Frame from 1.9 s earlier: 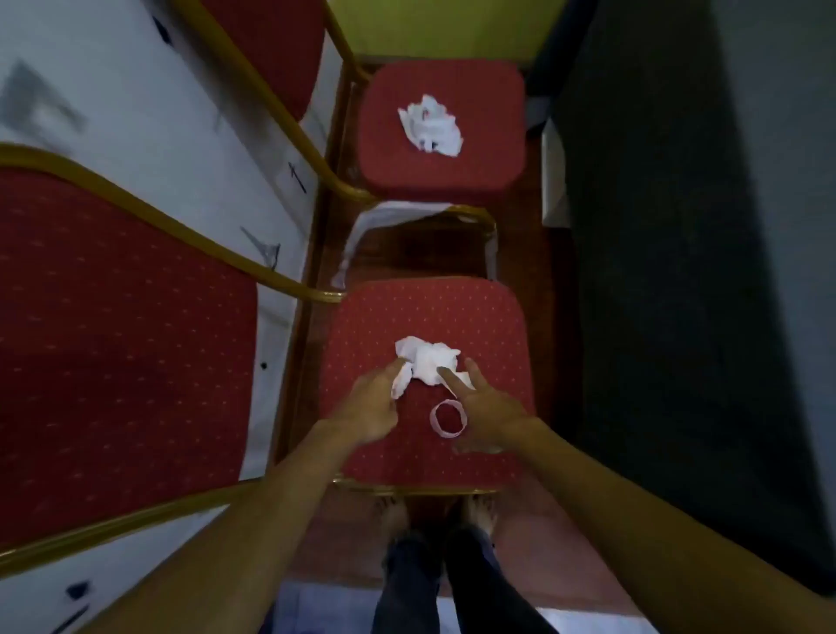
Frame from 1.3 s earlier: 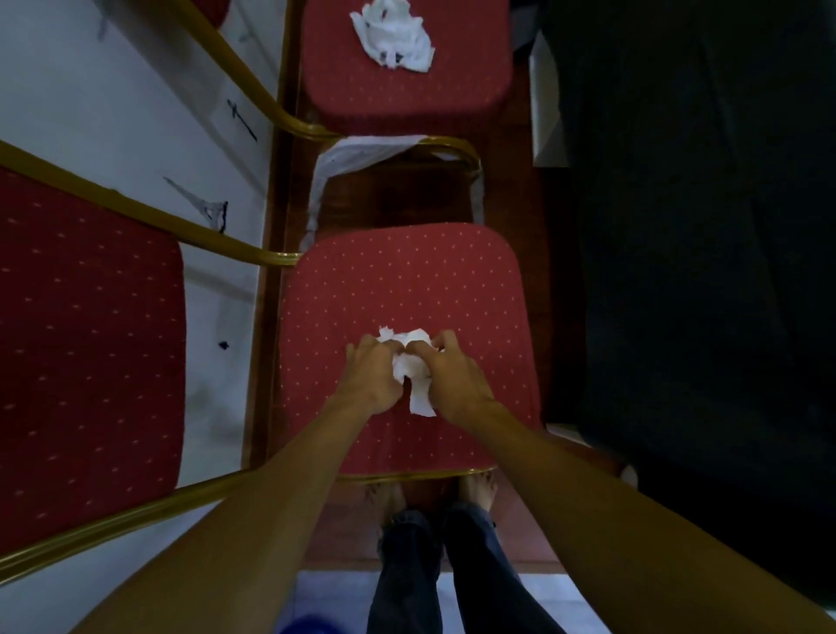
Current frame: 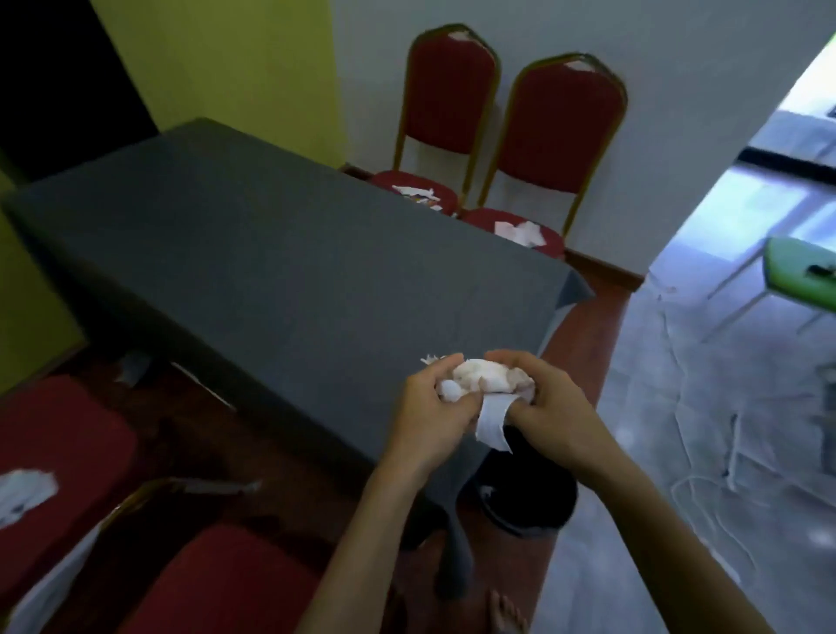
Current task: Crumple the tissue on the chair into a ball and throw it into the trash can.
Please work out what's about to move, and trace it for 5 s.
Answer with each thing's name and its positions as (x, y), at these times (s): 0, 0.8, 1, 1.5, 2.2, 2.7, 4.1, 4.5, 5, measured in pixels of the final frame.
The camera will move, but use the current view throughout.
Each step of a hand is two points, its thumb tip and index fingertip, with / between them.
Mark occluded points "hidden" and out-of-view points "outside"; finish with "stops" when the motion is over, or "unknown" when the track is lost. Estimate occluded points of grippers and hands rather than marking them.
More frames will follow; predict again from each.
crumpled white tissue: (486, 386) (516, 484) (512, 491) stops
white tissue with red wrapper: (22, 494) (22, 494) (22, 494) (22, 494) (22, 494) (22, 494) (20, 504) (42, 491) outside
left hand: (486, 390)/(471, 359) (536, 469)/(534, 456) (543, 455)/(535, 441) (570, 353)/(556, 330) (71, 579)/(73, 526) outside outside (14, 495)/(15, 493) outside
right hand: (497, 401)/(484, 362) (554, 474)/(546, 458) (561, 458)/(550, 446) (589, 365)/(576, 353) (154, 515)/(135, 504) outside outside/(10, 485) (11, 494)/(19, 481) outside

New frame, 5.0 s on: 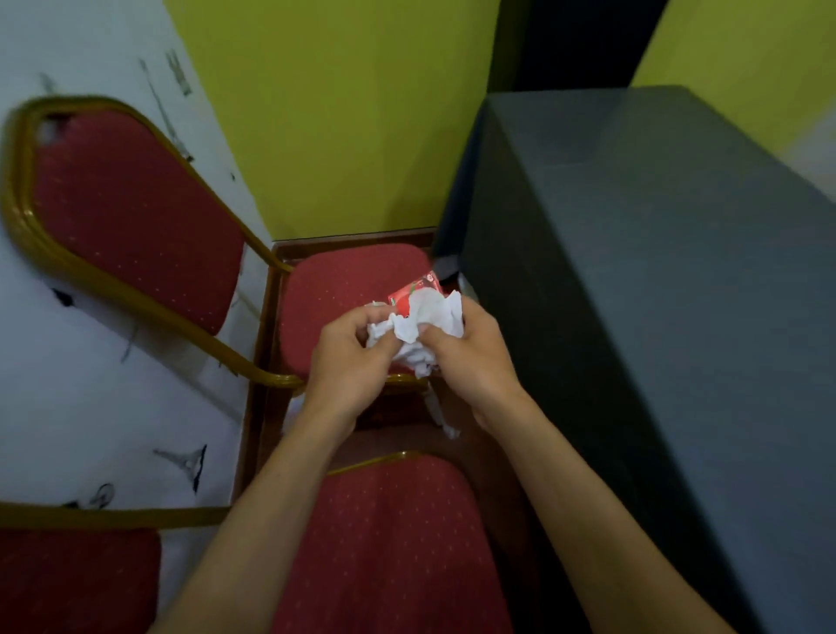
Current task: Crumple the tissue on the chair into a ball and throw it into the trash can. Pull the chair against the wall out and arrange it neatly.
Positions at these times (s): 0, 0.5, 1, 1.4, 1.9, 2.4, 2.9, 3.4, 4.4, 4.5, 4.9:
white tissue with red wrapper: (419, 320) outside outside outside outside outside hidden hidden hidden hidden hidden
red chair with gold frame: (340, 556) (340, 556) (340, 556) (340, 556) (340, 556) (340, 556) (340, 556) (340, 556) (376, 544) (379, 541) (374, 529)
left hand: (406, 327)/(401, 307) outside outside outside outside outside outside outside outside outside outside
right hand: (422, 328)/(419, 310) outside outside outside outside outside outside outside outside outside outside

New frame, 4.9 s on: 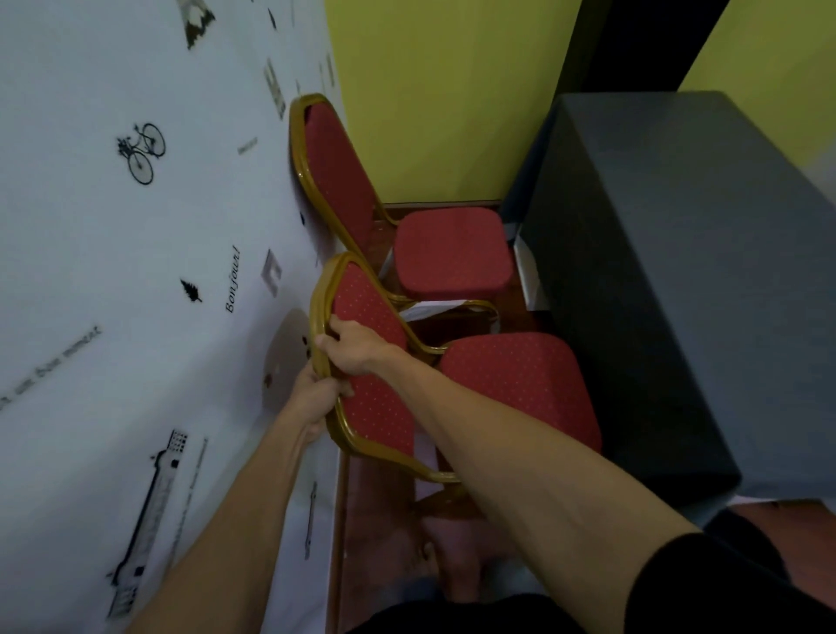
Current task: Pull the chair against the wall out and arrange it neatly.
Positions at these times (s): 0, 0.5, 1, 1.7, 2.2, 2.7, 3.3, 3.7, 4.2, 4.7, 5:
red chair with gold frame: (457, 399) (456, 401) (467, 393) (483, 402) (484, 400) (484, 400) (484, 400) (484, 400) (484, 400) (479, 385) (473, 383)
red chair with gold frame: (411, 251) (411, 251) (411, 251) (411, 251) (411, 251) (409, 252) (448, 262) (453, 262) (448, 252) stops
left hand: (349, 402)/(355, 365) (351, 408)/(354, 363) (377, 397)/(384, 354) (397, 315)/(372, 303) (333, 211)/(314, 206) (325, 169)/(319, 169) (384, 189)/(388, 186) (391, 195)/(395, 187) (393, 181)/(383, 180) (390, 305)/(391, 281) (375, 312)/(382, 288)
right hand: (319, 335)/(331, 319) (322, 338)/(332, 324) (350, 329)/(357, 326) (411, 260)/(411, 276) (376, 195)/(382, 218) (357, 175)/(358, 193) (401, 201)/(402, 193) (402, 209)/(404, 196) (416, 226)/(415, 219) (402, 333)/(402, 312) (385, 341)/(393, 322)

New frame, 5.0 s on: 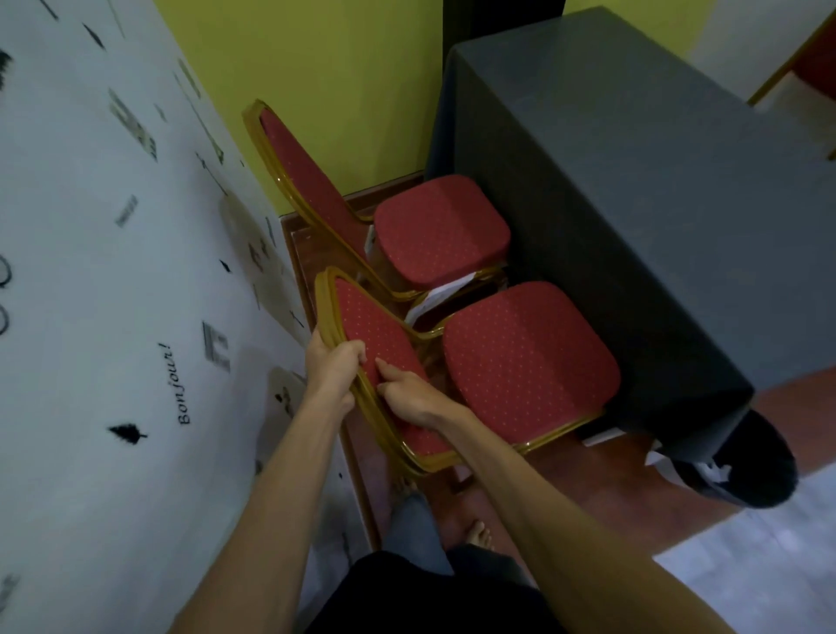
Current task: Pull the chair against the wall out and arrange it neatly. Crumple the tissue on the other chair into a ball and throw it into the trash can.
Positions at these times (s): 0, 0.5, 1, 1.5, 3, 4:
red chair with gold frame: (468, 375) (454, 374) (453, 376) (456, 378) (564, 376) (564, 376)
left hand: (361, 363)/(356, 330) (335, 357)/(332, 327) (337, 348)/(333, 318) (336, 351)/(328, 323) (789, 381)/(804, 361) outside
right hand: (380, 388)/(378, 359) (355, 381)/(354, 353) (356, 378)/(355, 348) (357, 375)/(359, 347) (821, 413)/(803, 399) outside

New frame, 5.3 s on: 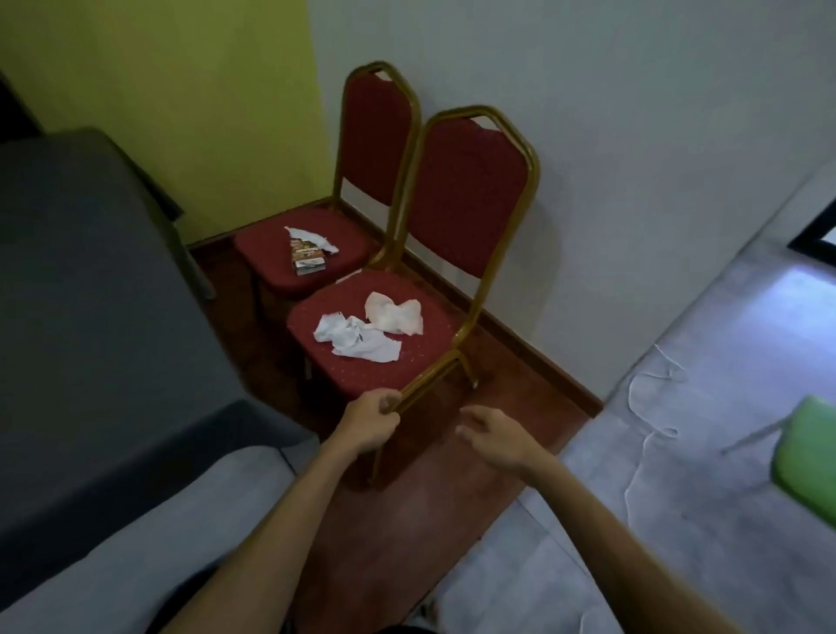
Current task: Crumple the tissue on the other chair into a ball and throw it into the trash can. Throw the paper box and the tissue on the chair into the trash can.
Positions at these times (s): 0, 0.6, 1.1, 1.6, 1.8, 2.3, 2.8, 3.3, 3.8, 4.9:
bunch of white and peach tissues: (370, 327) (370, 327) (375, 328) (381, 370) (365, 419) (269, 620) outside outside outside outside
left hand: (396, 416)/(404, 393) (365, 355)/(362, 338) (368, 343)/(356, 314) (379, 376)/(381, 365) (368, 426)/(368, 410) outside/(259, 614) outside outside (203, 511)/(192, 491) (309, 241)/(311, 237)
right hand: (456, 429)/(460, 409) (426, 329)/(414, 324) (390, 326)/(387, 308) (391, 374)/(385, 371) (378, 424)/(368, 414) (270, 614)/(258, 617) (242, 626)/(215, 618) (233, 619)/(209, 618) (262, 492)/(239, 484) (354, 235)/(350, 235)

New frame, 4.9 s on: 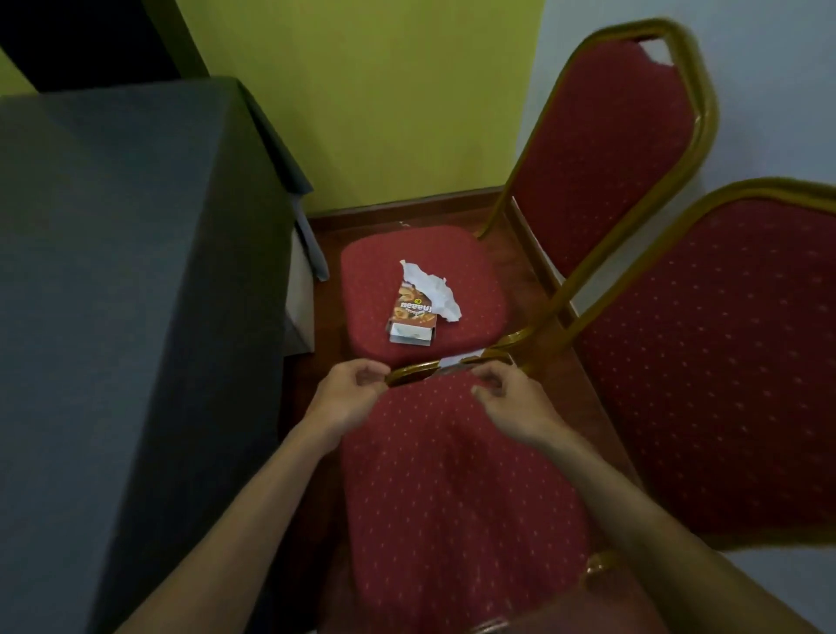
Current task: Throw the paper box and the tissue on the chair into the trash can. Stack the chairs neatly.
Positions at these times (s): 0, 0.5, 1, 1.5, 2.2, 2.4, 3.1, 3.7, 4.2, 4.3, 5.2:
orange paper box with white tissue: (421, 303) (419, 304) (407, 322) (224, 456) outside outside outside outside outside outside hidden
red chair with gold frame: (555, 477) (555, 477) (555, 477) (555, 477) (555, 477) (555, 477) (555, 477) (555, 477) (555, 477) (555, 477) (522, 470)
left hand: (386, 382)/(395, 370) (405, 303)/(386, 301) (410, 333)/(409, 328) (219, 553)/(127, 478) outside outside outside outside outside outside outside
right hand: (472, 389)/(468, 374) (425, 288)/(444, 270) (412, 336)/(415, 317) (226, 581)/(237, 478) outside outside outside outside outside outside outside

